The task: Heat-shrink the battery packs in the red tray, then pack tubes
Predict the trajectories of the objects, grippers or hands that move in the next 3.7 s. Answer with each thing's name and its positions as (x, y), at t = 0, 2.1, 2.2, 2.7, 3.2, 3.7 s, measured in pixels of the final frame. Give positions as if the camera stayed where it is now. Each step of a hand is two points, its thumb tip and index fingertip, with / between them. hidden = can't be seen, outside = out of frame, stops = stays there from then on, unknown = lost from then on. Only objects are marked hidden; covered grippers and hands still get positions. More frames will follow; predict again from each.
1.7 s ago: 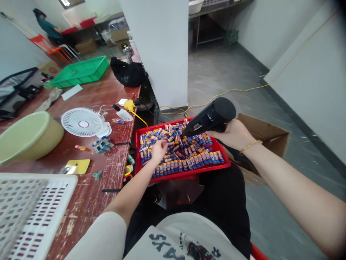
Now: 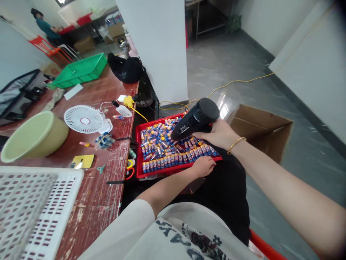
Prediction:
black heat gun: (197, 121) hidden (255, 154) (230, 155) (209, 155) (175, 160)
left hand: (214, 166)/(215, 166) (195, 145)/(194, 144) (195, 137)/(194, 136) (180, 130)/(183, 123) (151, 172)/(153, 167) (146, 198)/(151, 193)

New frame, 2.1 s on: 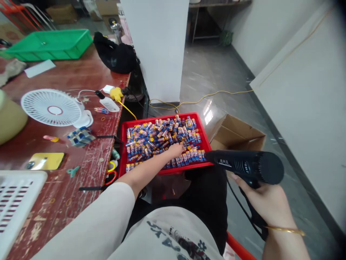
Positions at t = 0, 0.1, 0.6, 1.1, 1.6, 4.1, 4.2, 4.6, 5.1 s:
black heat gun: hidden (242, 166) (221, 165) (201, 163) (167, 167) hidden hidden (162, 138) (174, 150)
left hand: (184, 149)/(183, 148) (185, 141)/(184, 140) (171, 133)/(175, 126) (137, 177)/(140, 171) (128, 205)/(133, 199) (175, 165)/(160, 161) (156, 165)/(142, 164) (133, 171)/(134, 165) (136, 169)/(132, 164)

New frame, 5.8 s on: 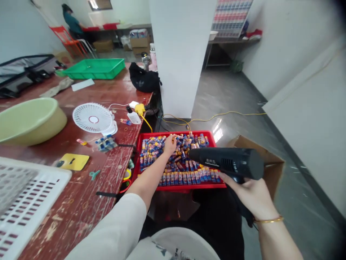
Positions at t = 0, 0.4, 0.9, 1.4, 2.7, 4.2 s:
black heat gun: (229, 161) (203, 148) (207, 158) hidden (183, 174) (201, 171)
left hand: (175, 139)/(177, 137) (158, 147)/(156, 140) (163, 185)/(158, 174) (152, 201)/(147, 188) (148, 227)/(149, 208) (150, 203)/(149, 188)
right hand: (222, 173)/(224, 167) (198, 160)/(204, 154) (196, 171)/(208, 175) unknown

